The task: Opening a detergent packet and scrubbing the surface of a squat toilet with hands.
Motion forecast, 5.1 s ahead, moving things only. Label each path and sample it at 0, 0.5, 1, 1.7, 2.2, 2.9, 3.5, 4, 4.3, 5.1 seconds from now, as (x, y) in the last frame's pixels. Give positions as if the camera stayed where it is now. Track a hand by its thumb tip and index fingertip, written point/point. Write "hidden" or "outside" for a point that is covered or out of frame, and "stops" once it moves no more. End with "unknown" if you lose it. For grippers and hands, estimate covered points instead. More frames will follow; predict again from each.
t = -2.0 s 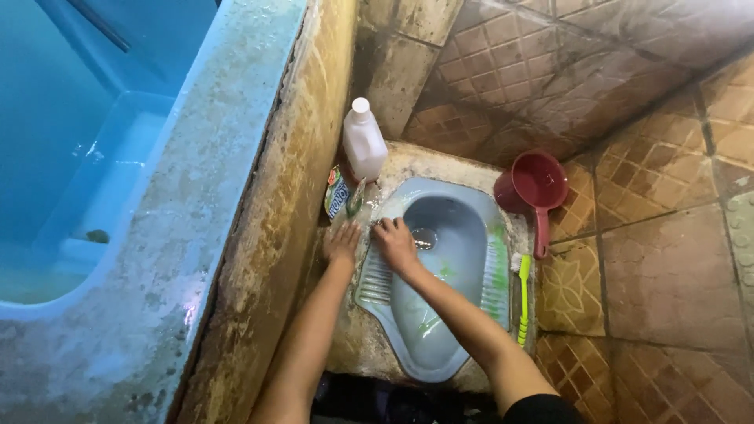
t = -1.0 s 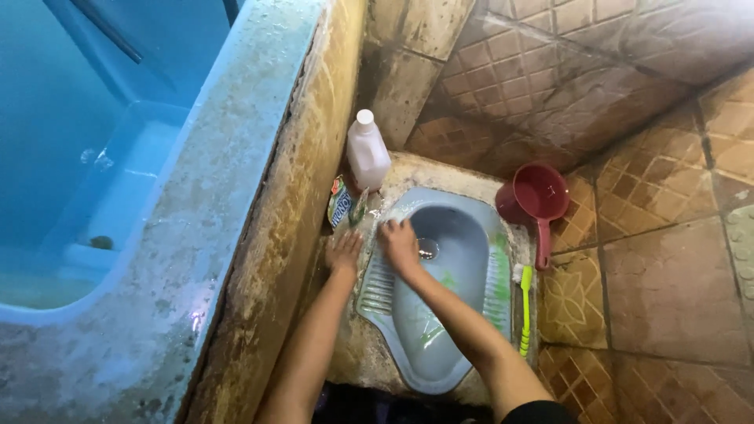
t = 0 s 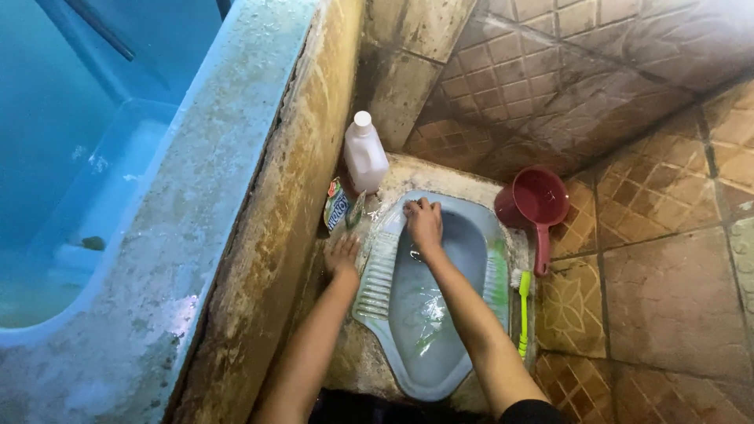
steel wool scrubber: (409, 206) (389, 224) (402, 211) (394, 216) (410, 203) (406, 200) (394, 222) (400, 203) (399, 210) (397, 210)
left hand: (346, 275)/(356, 241) (351, 265)/(358, 239) (350, 274)/(358, 240) (355, 262)/(363, 236) (354, 256)/(369, 231) (353, 259)/(367, 232) (349, 259)/(366, 233) (351, 262)/(366, 232) (355, 254)/(367, 232) (352, 256)/(366, 232)
right hand: (405, 210)/(406, 210) (386, 232)/(386, 230) (400, 217)/(398, 214) (394, 225)/(393, 221) (403, 208)/(405, 206) (403, 206)/(405, 200) (396, 230)/(395, 229) (404, 207)/(400, 208) (401, 217)/(399, 216) (398, 216)/(398, 214)

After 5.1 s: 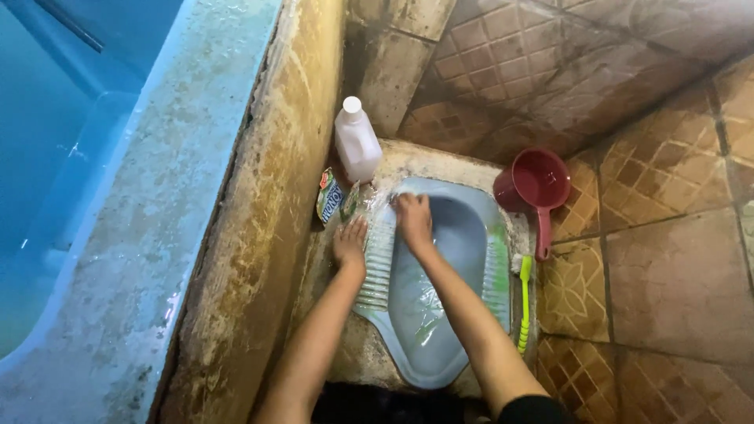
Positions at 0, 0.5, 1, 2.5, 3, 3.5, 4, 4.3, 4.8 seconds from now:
steel wool scrubber: (395, 199) (397, 200) (387, 211) (393, 204) (386, 199) (392, 202) (384, 213) (385, 209) (382, 206)
right hand: (396, 205)/(395, 203) (398, 206)/(398, 206) (389, 218)/(387, 216) (397, 211)/(394, 209) (390, 206)/(387, 204) (397, 209)/(394, 208) (386, 223)/(385, 220) (390, 222)/(387, 218) (385, 219)/(384, 213)

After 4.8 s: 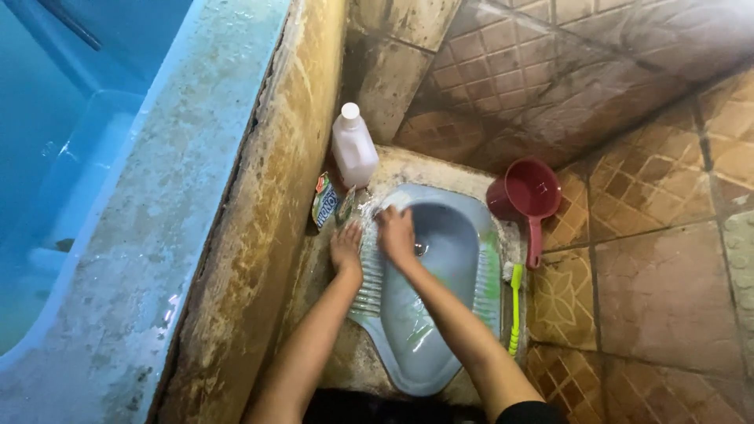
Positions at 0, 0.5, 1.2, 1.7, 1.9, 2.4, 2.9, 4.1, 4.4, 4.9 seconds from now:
steel wool scrubber: (378, 213) (395, 202) (380, 221) (418, 190) (408, 197) (420, 188) (399, 194) (410, 191) (402, 198) (384, 217)
left hand: (351, 252)/(358, 227) (343, 254)/(358, 228) (344, 254)/(358, 226) (336, 261)/(356, 228) (343, 254)/(357, 228) (348, 248)/(357, 229) stops
right hand: (381, 225)/(380, 220) (394, 211)/(395, 210) (381, 231)/(380, 228) (417, 198)/(415, 198) (404, 205)/(407, 204) (416, 195)/(416, 193) (394, 202)/(396, 199) (405, 197)/(403, 194) (401, 204)/(400, 205) (387, 234)/(385, 221)

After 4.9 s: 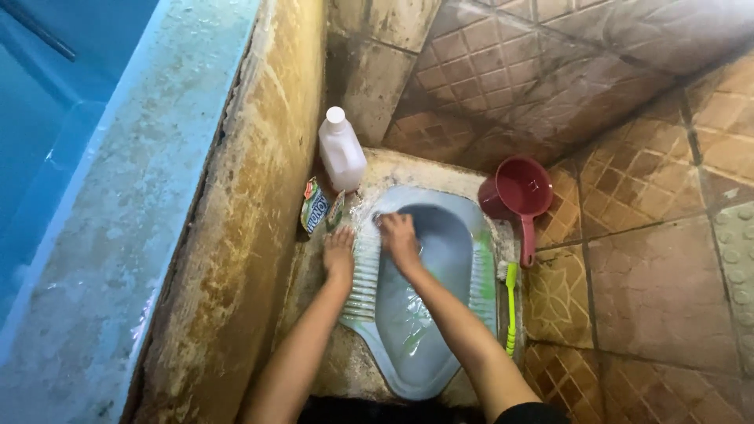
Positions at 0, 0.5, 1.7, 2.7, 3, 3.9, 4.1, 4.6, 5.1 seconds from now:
steel wool scrubber: (379, 219) (383, 212) (386, 205) (368, 231) (368, 233) (360, 270) (371, 236) (357, 267) (348, 311)
left hand: (345, 248)/(352, 232) (348, 249)/(353, 231) (349, 249)/(353, 232) (346, 247)/(352, 232) (341, 250)/(349, 233) (338, 247)/(347, 230) (341, 250)/(347, 235) (328, 278)/(338, 254) (325, 285)/(335, 260)
right hand: (383, 236)/(380, 223) (380, 218)/(380, 213) (383, 209)/(382, 209) (371, 237)/(366, 232) (371, 241)/(366, 236) (364, 280)/(353, 272) (374, 245)/(366, 237) (359, 272)/(353, 270) (351, 326)/(351, 323)

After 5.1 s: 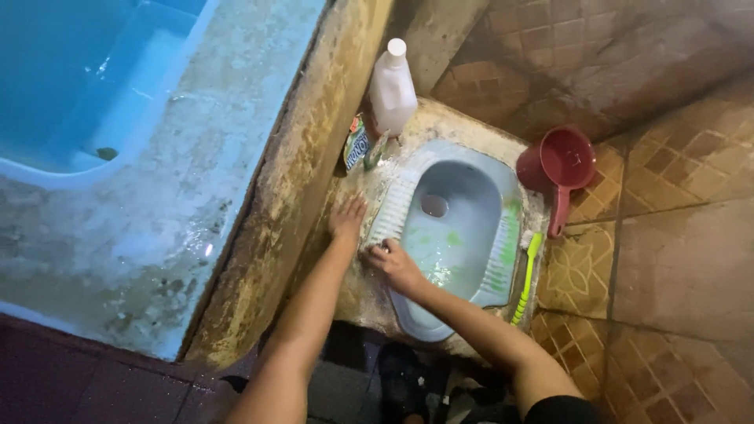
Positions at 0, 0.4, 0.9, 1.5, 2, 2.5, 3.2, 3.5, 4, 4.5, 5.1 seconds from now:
steel wool scrubber: (371, 252) (377, 234) (379, 223) (391, 194) (386, 190) (393, 186) (395, 178) (404, 176) (397, 177) (408, 174) (417, 176)
right hand: (372, 266)/(372, 264) (383, 240)/(380, 239) (383, 232)/(375, 229) (394, 202)/(389, 198) (386, 197)/(384, 195) (395, 192)/(389, 188) (392, 180)/(396, 181) (399, 183)/(401, 176) (392, 178)/(397, 181) (406, 179)/(405, 181) (416, 181)/(414, 183)

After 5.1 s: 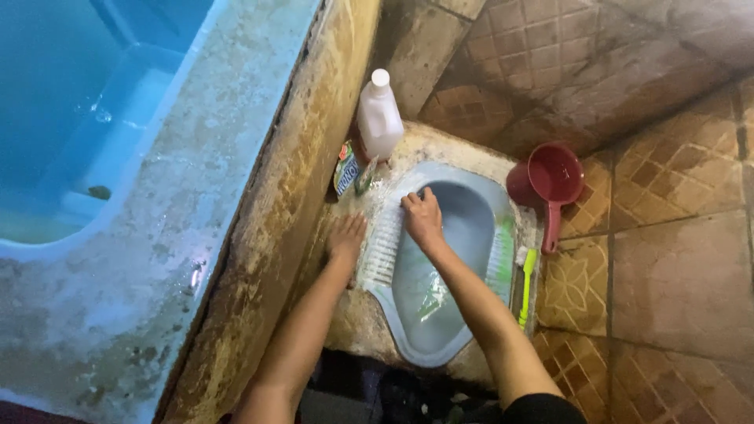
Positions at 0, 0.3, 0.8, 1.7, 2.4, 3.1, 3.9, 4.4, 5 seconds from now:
steel wool scrubber: (409, 200) (404, 202) (403, 212) (381, 209) (402, 210) (389, 233) (379, 289) (379, 286) (385, 293)
left hand: (359, 249)/(364, 220) (380, 254)/(367, 216) (369, 269)/(367, 216) (357, 262)/(370, 218) (362, 253)/(373, 217) (360, 248)/(370, 217) (351, 245)/(362, 224) (348, 248)/(361, 228) (350, 256)/(360, 232)
right hand: (408, 205)/(406, 207) (404, 208)/(400, 208) (391, 215)/(398, 205) (383, 212)/(383, 215) (405, 212)/(405, 214) (395, 235)/(392, 235) (377, 299)/(372, 299) (389, 291)/(381, 291) (385, 303)/(379, 294)

